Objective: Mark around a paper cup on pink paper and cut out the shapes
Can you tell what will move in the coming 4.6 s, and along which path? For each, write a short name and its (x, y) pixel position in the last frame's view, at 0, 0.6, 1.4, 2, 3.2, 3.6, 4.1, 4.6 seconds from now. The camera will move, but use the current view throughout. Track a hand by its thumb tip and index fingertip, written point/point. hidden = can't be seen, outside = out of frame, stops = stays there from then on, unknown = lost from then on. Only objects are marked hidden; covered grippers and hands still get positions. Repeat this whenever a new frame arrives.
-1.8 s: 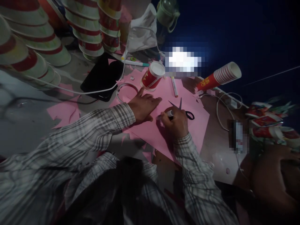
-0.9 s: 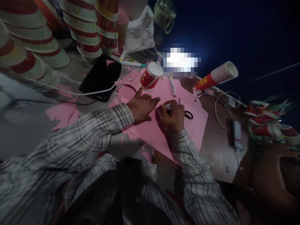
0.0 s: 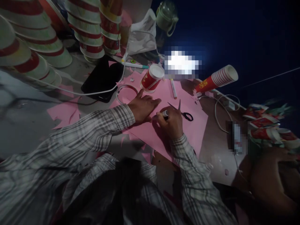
white glue pen: (162, 114) (165, 118) (174, 111) (190, 108) (190, 102) (189, 99) (195, 99) (200, 87)
round pink paper cutout: (159, 109) (159, 109) (159, 109) (168, 108) (166, 116) (162, 119) (163, 112) (164, 104)
left hand: (152, 117)/(160, 101) (152, 118)/(160, 102) (152, 119)/(159, 102) (152, 102)/(161, 93) (160, 109)/(158, 103) (158, 112)/(159, 103) unknown
right hand: (162, 110)/(164, 112) (163, 113)/(166, 115) (167, 107)/(170, 109) (193, 103)/(190, 107) (191, 102)/(192, 102) (187, 102)/(191, 95) (191, 104)/(192, 99) (192, 89)/(198, 88)

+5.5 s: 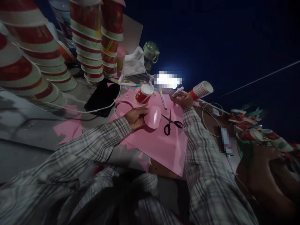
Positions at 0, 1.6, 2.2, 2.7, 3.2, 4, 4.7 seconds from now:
round pink paper cutout: (153, 117) (153, 113) (154, 114) (153, 114) (152, 117) (153, 117) (154, 125)
black-handled scissors: (171, 122) (181, 127) (179, 131) (178, 129) (174, 128) (182, 126) (178, 124)
left hand: (149, 112)/(148, 109) (148, 108)/(152, 104) (147, 108)/(150, 103) (148, 107)/(153, 104) (149, 112)/(151, 110) (148, 112)/(147, 109) (151, 118)/(151, 118)
right hand: (179, 97)/(181, 96) (187, 129)/(182, 124) (191, 129)/(179, 127) (182, 127)/(177, 123) (178, 130)/(175, 125) (183, 128)/(176, 119) (171, 126)/(173, 120)

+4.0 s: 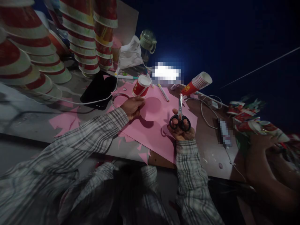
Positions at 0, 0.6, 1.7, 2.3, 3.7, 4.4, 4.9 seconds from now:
round pink paper cutout: (151, 109) (152, 117) (160, 114) (154, 101) (152, 99) stops
black-handled scissors: (180, 116) (176, 114) (178, 113) (173, 116) (158, 120) stops
left hand: (146, 103)/(144, 101) (149, 110)/(149, 109) (161, 110)/(152, 111) (149, 103)/(148, 101) (146, 101)/(141, 101) stops
right hand: (182, 118)/(174, 110) (169, 117)/(172, 111) (167, 115)/(172, 110) (177, 121)/(166, 115) (155, 127)/(153, 124) (153, 127)/(152, 123) (153, 128)/(151, 123)

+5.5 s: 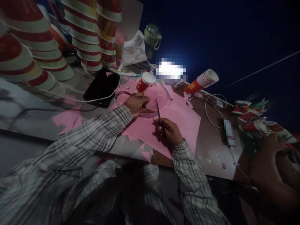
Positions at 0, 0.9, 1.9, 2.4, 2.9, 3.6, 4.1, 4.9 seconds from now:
round pink paper cutout: (156, 97) (155, 96) (153, 92) (153, 89) (159, 97) (158, 100) stops
black-handled scissors: (160, 118) (159, 118) (161, 118) (168, 114) (157, 118) stops
left hand: (150, 100)/(145, 99) (149, 99)/(145, 99) (147, 94)/(146, 92) (146, 91)/(145, 91) (152, 98)/(150, 98) (149, 100)/(143, 101) (151, 100)/(144, 102) (152, 100)/(145, 103)
right hand: (156, 127)/(154, 122) (155, 127)/(153, 121) (157, 126)/(155, 121) (161, 123)/(165, 115) (168, 106)/(169, 102) (161, 106)/(166, 110) (164, 105)/(166, 109) (159, 107)/(164, 110)

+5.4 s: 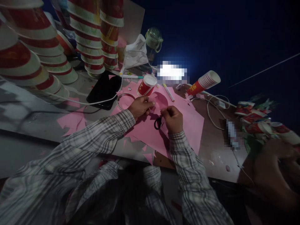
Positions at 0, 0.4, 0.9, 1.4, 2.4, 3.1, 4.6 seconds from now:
round pink paper cutout: (158, 103) (159, 103) (161, 101) (161, 101) (163, 102) (165, 102) (166, 100)
left hand: (154, 103)/(151, 104) (155, 104)/(152, 105) (160, 105)/(156, 106) stops

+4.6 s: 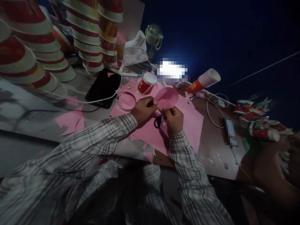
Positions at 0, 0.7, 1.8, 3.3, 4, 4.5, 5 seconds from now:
round pink paper cutout: (166, 98) (167, 98) (166, 100) (151, 80) (148, 78) (149, 81) (162, 93)
single red paper cup: (147, 83) (147, 83) (147, 83) (145, 86) (144, 85) (145, 88) (153, 97)
left hand: (159, 106)/(155, 107) (163, 108)/(157, 108) (159, 103)/(153, 106) (147, 94)/(141, 78) (150, 92)/(146, 80) (148, 93)/(146, 83) (157, 105)/(155, 91)
right hand: (163, 107)/(164, 112) (163, 107)/(163, 110) (162, 108)/(163, 112) (160, 80)/(157, 83) (149, 84)/(152, 70) (152, 77)/(155, 67) unknown

